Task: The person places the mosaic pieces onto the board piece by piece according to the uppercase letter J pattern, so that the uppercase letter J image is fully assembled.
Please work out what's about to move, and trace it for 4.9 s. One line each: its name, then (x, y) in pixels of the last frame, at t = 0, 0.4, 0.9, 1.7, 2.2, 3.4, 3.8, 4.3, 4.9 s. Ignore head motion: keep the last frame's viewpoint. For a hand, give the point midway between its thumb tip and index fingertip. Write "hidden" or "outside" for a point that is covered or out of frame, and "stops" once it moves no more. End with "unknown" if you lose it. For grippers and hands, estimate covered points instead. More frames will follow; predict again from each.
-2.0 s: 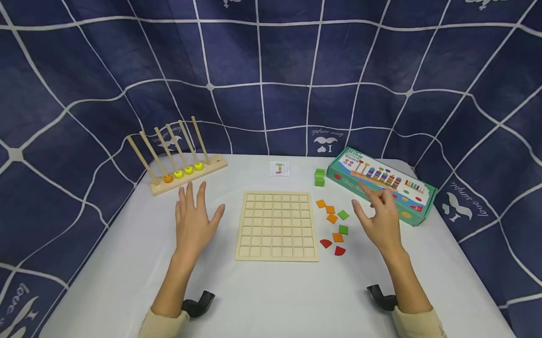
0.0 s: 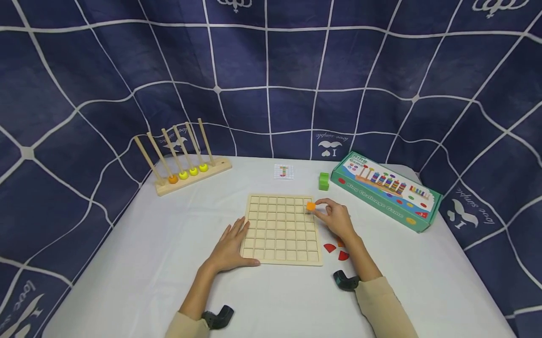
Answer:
orange square tile: (311, 206) (284, 208) (274, 206) stops
green square tile: (346, 217) (346, 217) (346, 217) (346, 217) (346, 217) (346, 217) (346, 216) (310, 214) (285, 207)
right hand: (312, 210) (284, 210) (273, 207) (277, 209) (274, 208) (347, 219) (348, 219) (312, 216) (284, 208)

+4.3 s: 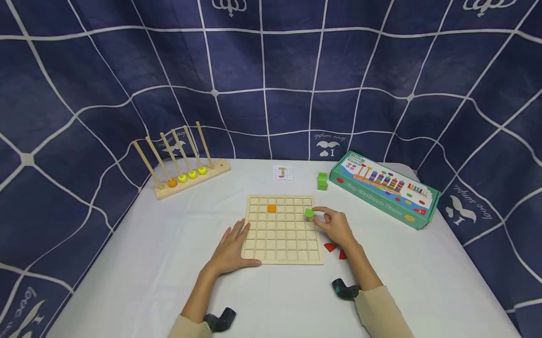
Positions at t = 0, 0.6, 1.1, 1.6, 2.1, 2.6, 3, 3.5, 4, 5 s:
green square tile: (309, 213) (284, 208) stops
orange square tile: (334, 215) (334, 215) (334, 215) (334, 215) (334, 215) (334, 215) (334, 215) (331, 216) (319, 213) (290, 208)
right hand: (311, 216) (284, 209) (280, 209) (283, 209) (284, 208) (321, 212) (331, 216) (332, 219) (319, 216) (289, 209)

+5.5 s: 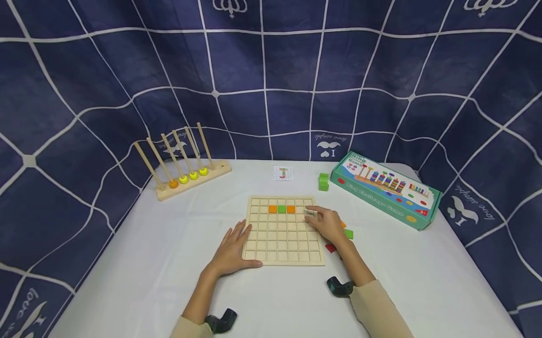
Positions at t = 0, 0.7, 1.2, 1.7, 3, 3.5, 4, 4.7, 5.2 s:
orange square tile: (344, 224) (340, 224) (337, 222) (306, 219) (282, 217) stops
green square tile: (349, 234) (349, 234) (349, 234) (349, 234) (349, 234) (349, 234) (350, 234) (327, 225) (299, 224)
right hand: (304, 214) (339, 228) (336, 226) (305, 222) (289, 218) (331, 227) (351, 238) (328, 230) (298, 227)

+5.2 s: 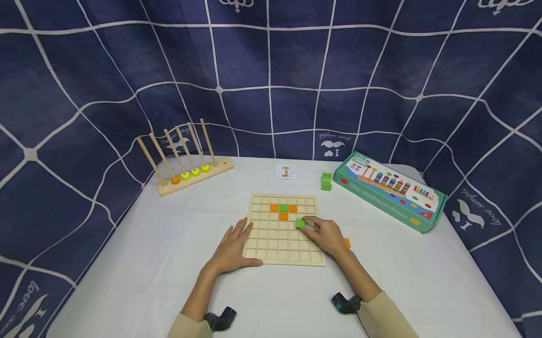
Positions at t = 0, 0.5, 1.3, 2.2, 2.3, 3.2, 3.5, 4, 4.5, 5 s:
green square tile: (301, 223) (284, 223) stops
orange square tile: (347, 242) (347, 242) (347, 242) (344, 242) (345, 242) (315, 234) (293, 234) (284, 232) stops
right hand: (299, 226) (282, 225) (286, 226) (346, 243) (346, 246) (316, 236) (293, 238) (282, 235) (295, 239) (336, 250)

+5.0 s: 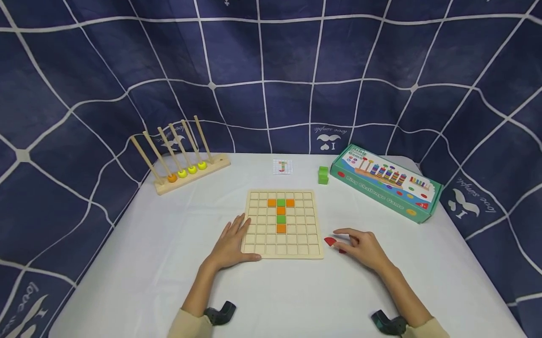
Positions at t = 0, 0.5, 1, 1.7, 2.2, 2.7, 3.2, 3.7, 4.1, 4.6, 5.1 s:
red quarter-circle tile: (342, 251) (345, 248) (345, 246) (309, 236) (283, 237) stops
red quarter-circle tile: (329, 241) (329, 241) (329, 241) (329, 241) (329, 241) (329, 241) (329, 241) (330, 240) (330, 240) (334, 235) (340, 229)
right hand: (333, 243) (340, 252) (341, 250) (304, 241) (276, 242) (274, 242) (280, 240) (323, 245) (327, 246) (331, 239) (344, 233)

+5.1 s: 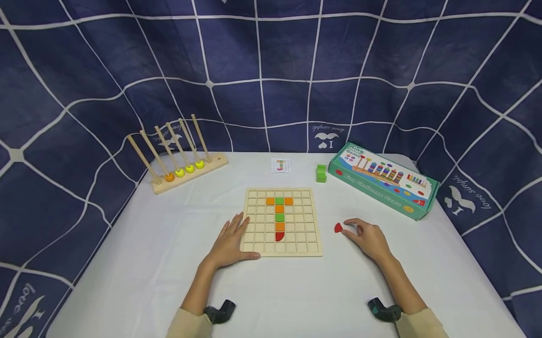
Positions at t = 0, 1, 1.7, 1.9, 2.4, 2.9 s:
red quarter-circle tile: (339, 227) (312, 228) (270, 235) stops
right hand: (342, 230) (311, 233) (267, 239) stops

